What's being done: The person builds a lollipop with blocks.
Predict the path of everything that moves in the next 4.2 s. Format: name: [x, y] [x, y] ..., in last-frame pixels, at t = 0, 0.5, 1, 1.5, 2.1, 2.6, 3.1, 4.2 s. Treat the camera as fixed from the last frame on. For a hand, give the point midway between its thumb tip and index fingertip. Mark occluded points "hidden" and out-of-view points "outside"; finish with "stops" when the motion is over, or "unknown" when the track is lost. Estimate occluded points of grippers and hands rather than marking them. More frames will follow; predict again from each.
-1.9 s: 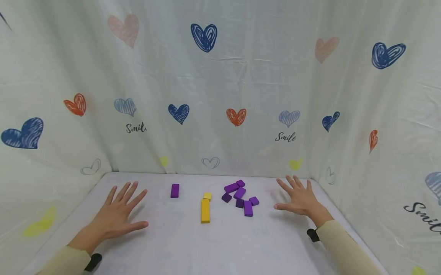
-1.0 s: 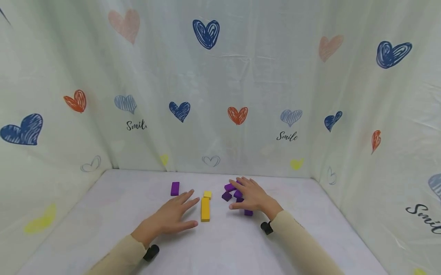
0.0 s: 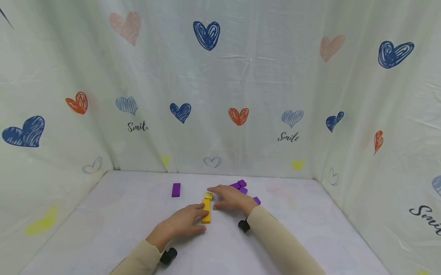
long yellow block: [207, 211] [201, 214] [200, 217] [202, 223] [205, 227] [207, 229] stops
small yellow square block: [209, 196] [208, 197] [210, 197] [212, 202] [213, 206] [210, 209] stops
left hand: [204, 225] [198, 228] [198, 230] [199, 237] [203, 241] [205, 241] [205, 241] [206, 233]
right hand: [207, 201] [204, 202] [207, 199] [209, 204] [210, 208] [208, 210] stops

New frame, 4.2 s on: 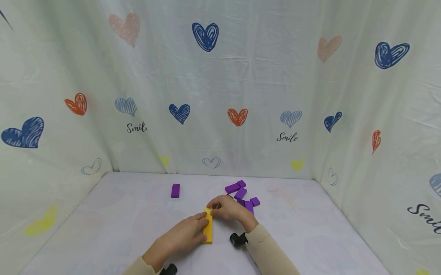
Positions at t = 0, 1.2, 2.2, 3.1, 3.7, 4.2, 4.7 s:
purple rectangular block: [232, 188] [232, 188] [232, 188] [232, 188] [227, 188] [214, 191] [210, 198]
right hand: [206, 213] [214, 205] [233, 196] [230, 190] [224, 189] [212, 191] [208, 199]

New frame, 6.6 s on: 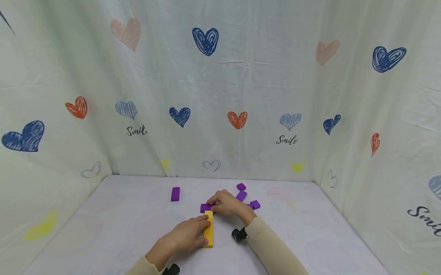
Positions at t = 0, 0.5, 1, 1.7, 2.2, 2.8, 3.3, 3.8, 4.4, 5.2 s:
dark purple square block: [228, 202] [228, 202] [228, 201] [218, 198] [208, 199] stops
right hand: [206, 209] [217, 202] [225, 203] [216, 199] [205, 200] [202, 201] [202, 201] [218, 199] [236, 208] [230, 208]

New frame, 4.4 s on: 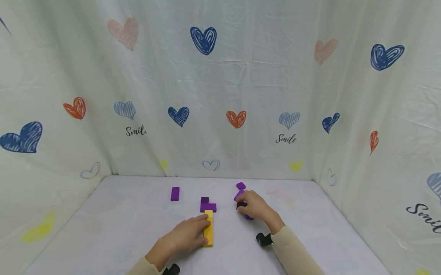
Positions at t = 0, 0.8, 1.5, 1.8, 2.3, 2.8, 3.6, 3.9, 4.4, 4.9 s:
dark purple square block: [240, 205] [233, 206] [220, 199] [216, 200] [213, 200] stops
right hand: [235, 208] [230, 207] [217, 200] [213, 200] [210, 200] [208, 201] [222, 196] [233, 196] [239, 198] [237, 198]

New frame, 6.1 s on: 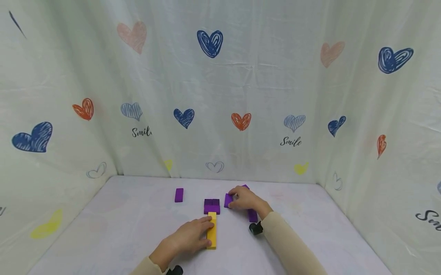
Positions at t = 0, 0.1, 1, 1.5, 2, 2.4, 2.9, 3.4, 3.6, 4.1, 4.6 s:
purple rectangular block: [179, 196] [179, 196] [179, 196] [179, 196] [179, 196] [179, 196] [179, 195] [180, 196] [182, 196] [194, 199] [200, 200]

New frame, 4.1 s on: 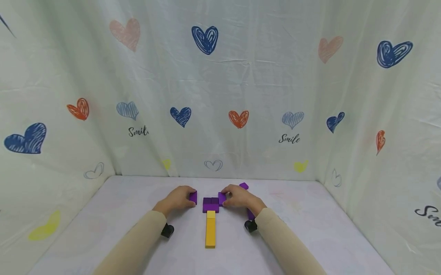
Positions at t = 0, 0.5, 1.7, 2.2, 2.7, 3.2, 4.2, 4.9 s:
small purple square block: [244, 186] [244, 186] [244, 186] [244, 186] [243, 186] [243, 186] [225, 186] [213, 189]
right hand: [220, 201] [220, 200] [219, 200] [234, 191] [240, 189] [240, 189] [224, 188] [210, 190]

